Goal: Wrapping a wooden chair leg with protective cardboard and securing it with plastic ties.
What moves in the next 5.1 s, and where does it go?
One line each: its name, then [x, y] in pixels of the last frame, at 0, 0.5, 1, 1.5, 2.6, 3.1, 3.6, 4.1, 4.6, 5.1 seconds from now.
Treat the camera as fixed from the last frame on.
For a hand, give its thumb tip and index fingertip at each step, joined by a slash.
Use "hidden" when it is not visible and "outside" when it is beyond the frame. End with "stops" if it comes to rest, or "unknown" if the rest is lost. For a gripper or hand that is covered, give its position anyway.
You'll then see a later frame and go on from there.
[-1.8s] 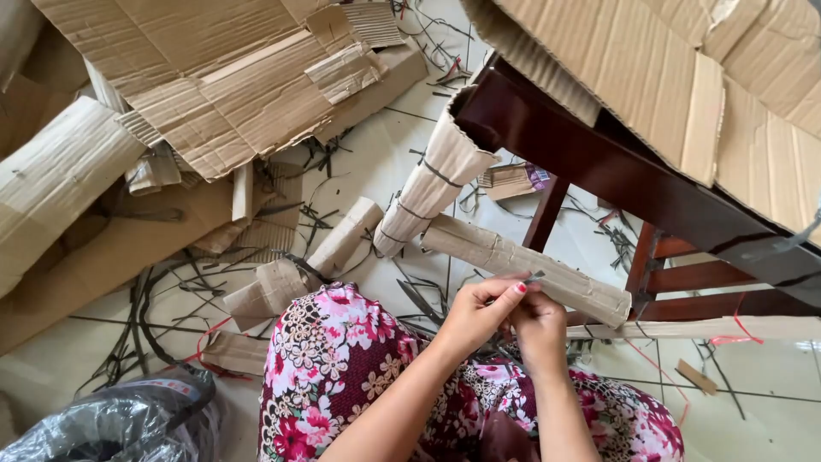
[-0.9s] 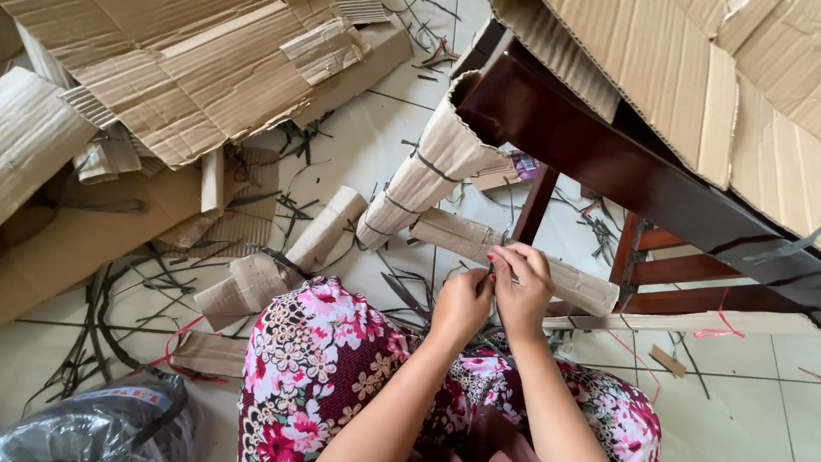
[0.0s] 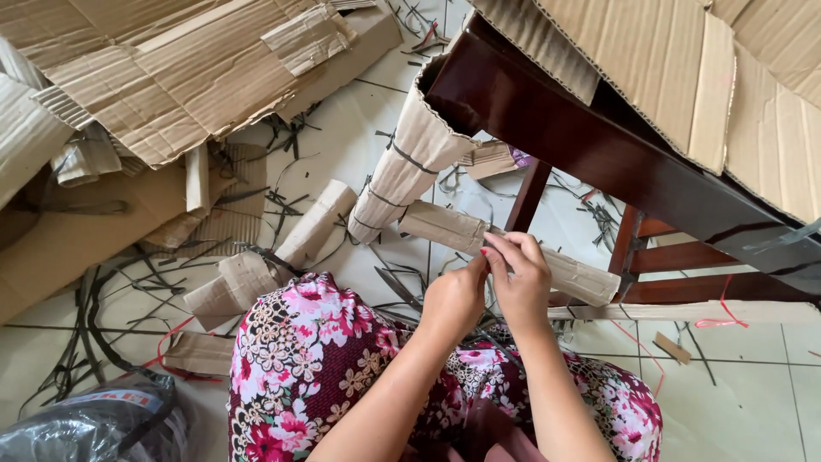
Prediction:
dark grey plastic tie: [486, 244] [487, 236] [483, 255] [475, 261] [502, 241] [489, 241] [490, 236] [482, 241] [489, 239] [473, 248]
left hand: [481, 273]/[485, 267] [479, 259]/[476, 253] [473, 287]/[469, 286] [466, 336]/[453, 330] [476, 265]/[497, 234] [478, 266]/[488, 230] [466, 263]/[473, 221] [456, 259]/[462, 234] [462, 265]/[465, 240] [483, 268]/[464, 227]
right hand: [483, 247]/[485, 233] [493, 229]/[493, 211] [491, 232]/[486, 218] [482, 237]/[492, 223] [495, 239]/[494, 216] [482, 252]/[491, 220] [480, 241]/[488, 217] [486, 249]/[486, 220] [482, 254]/[495, 237] [482, 259]/[491, 238]

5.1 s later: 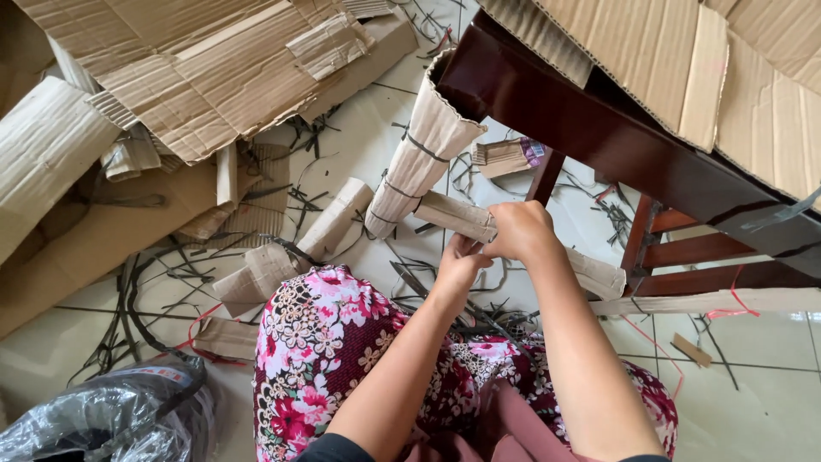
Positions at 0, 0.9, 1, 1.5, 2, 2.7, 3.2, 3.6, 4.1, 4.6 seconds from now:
dark grey plastic tie: [482, 244] [492, 235] [495, 235] [497, 251] [498, 257] [551, 253] [541, 251] [528, 238] [527, 233] [515, 227]
left hand: [492, 263]/[473, 224] [490, 261]/[497, 256] [484, 266]/[495, 265] [483, 284]/[488, 278] [487, 272]/[489, 280] [506, 273]/[512, 285] [504, 244]/[519, 240] [514, 235]/[514, 202] [514, 237]/[505, 176] [509, 242]/[502, 183]
right hand: [492, 255]/[500, 235] [495, 260]/[509, 238] [495, 259]/[508, 239] [487, 256]/[492, 212] [506, 246]/[493, 223] [531, 236]/[531, 240] [528, 236]/[524, 240] [532, 241]/[527, 247] [532, 226]/[527, 233] [518, 221]/[518, 216]

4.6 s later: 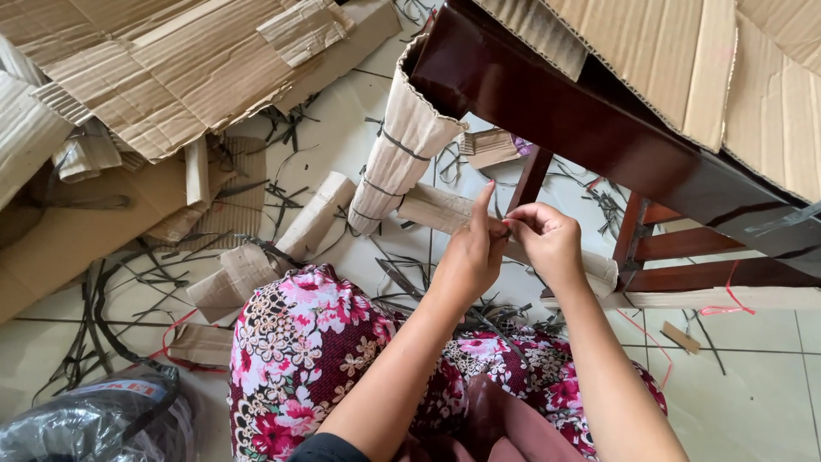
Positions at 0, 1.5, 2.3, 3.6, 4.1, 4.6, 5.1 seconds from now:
dark grey plastic tie: [504, 228] [506, 229] [505, 233] [494, 243] [506, 240] [504, 236] [508, 228]
left hand: [497, 244]/[489, 183] [497, 249]/[492, 251] [509, 257]/[497, 255] [448, 277]/[456, 270] [508, 251]/[505, 255] [499, 240]/[498, 226] [499, 234]/[495, 229]
right hand: [507, 221]/[507, 216] [512, 206]/[505, 209] [521, 227]/[511, 232] [504, 210]/[493, 219] [507, 214]/[496, 218] [511, 216]/[500, 215] [523, 237]/[522, 238]

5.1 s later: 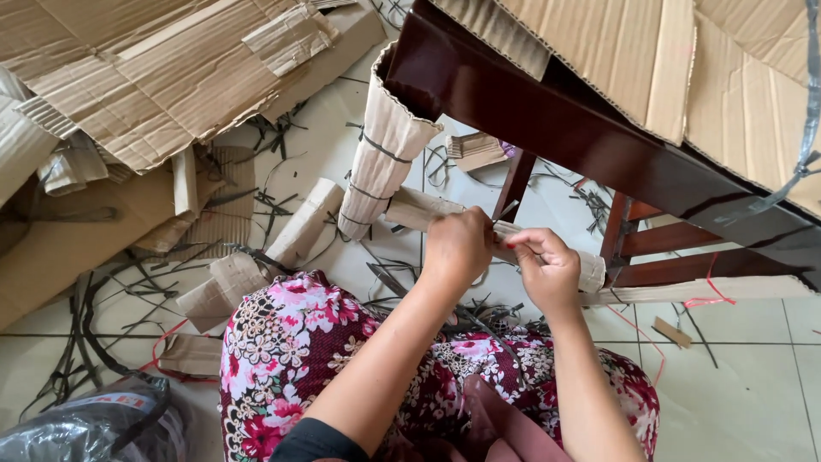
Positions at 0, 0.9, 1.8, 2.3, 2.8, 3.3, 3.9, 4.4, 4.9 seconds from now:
dark grey plastic tie: [495, 231] [500, 232] [488, 231] [487, 241] [491, 236] [488, 235] [483, 244] [487, 254] [490, 248]
left hand: [487, 237]/[483, 232] [487, 245]/[488, 241] [473, 244]/[480, 220] [480, 242]/[481, 231] [491, 247]/[488, 247] [483, 245]/[474, 246] [457, 277]/[457, 288] [494, 256]/[484, 270] [491, 262]/[494, 271]
right hand: [510, 239]/[508, 240] [505, 235]/[519, 211] [491, 240]/[488, 243] [490, 241]/[489, 248] [495, 244]/[493, 247] [493, 244]/[489, 238] [490, 221]/[492, 224] [474, 292]/[469, 299] [443, 322]/[443, 318]

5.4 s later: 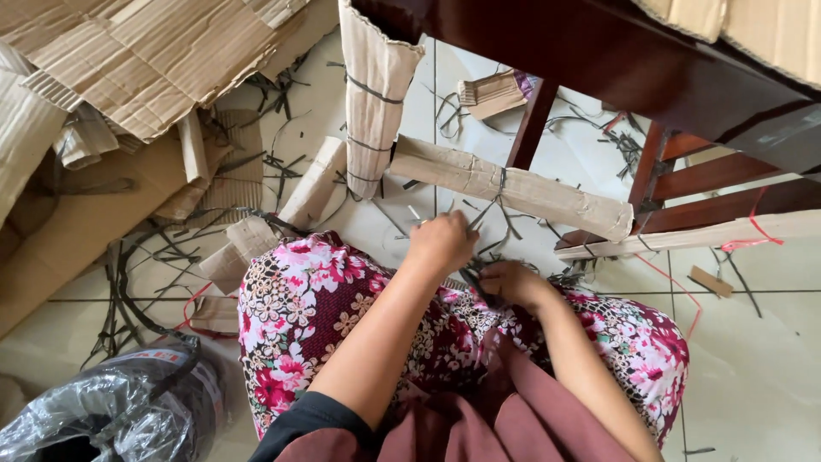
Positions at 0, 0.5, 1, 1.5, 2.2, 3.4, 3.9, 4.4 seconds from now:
black-handled scissors: [472, 277] [473, 275] [463, 273] [534, 304] [532, 293] [509, 290] [406, 260] [406, 260]
dark grey plastic tie: hidden hidden hidden hidden hidden hidden [477, 294] [508, 292]
left hand: [475, 234]/[459, 232] [447, 263]/[453, 267] [438, 261]/[437, 263] [494, 196]/[498, 223] [476, 218]/[476, 236] [494, 321]/[489, 317] [485, 372]/[488, 345] [490, 308]/[466, 307]
right hand: [477, 288]/[479, 281] [516, 268]/[511, 268] [486, 290]/[481, 268] [559, 346]/[571, 319] [545, 319]/[535, 312] [514, 299]/[515, 291] [494, 256]/[492, 247] [522, 289]/[517, 300]

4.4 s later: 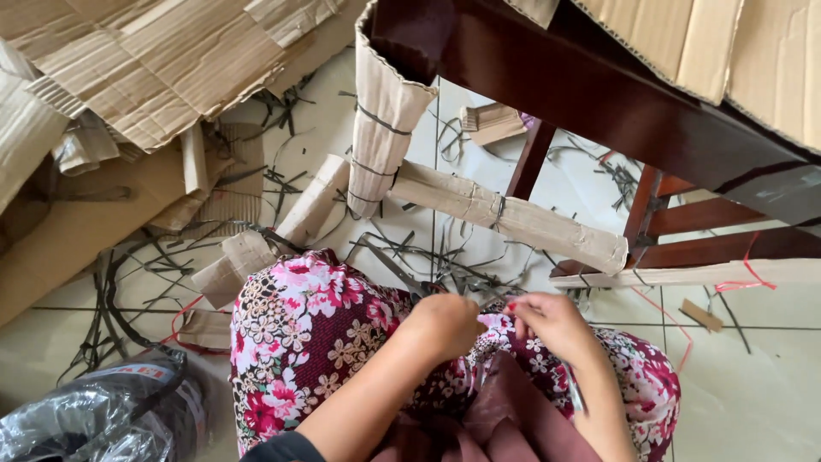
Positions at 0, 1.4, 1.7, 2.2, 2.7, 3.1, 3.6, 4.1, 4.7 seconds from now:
dark grey plastic tie: [500, 311] [481, 283] [480, 276] [483, 261] [479, 280] [481, 285] [482, 278] [481, 283] [477, 283]
left hand: [482, 328]/[457, 326] [473, 266]/[483, 257] [471, 272]/[477, 265] [473, 271]/[476, 262] [468, 270]/[473, 263] [468, 269]/[474, 266] [467, 280]/[468, 274] stops
right hand: [514, 308]/[509, 318] [496, 302]/[494, 272] [493, 264]/[492, 254] [492, 270]/[492, 265] [493, 304]/[484, 293] [494, 311]/[488, 297] [498, 276]/[495, 260] [495, 287]/[493, 268] [493, 285]/[487, 271]

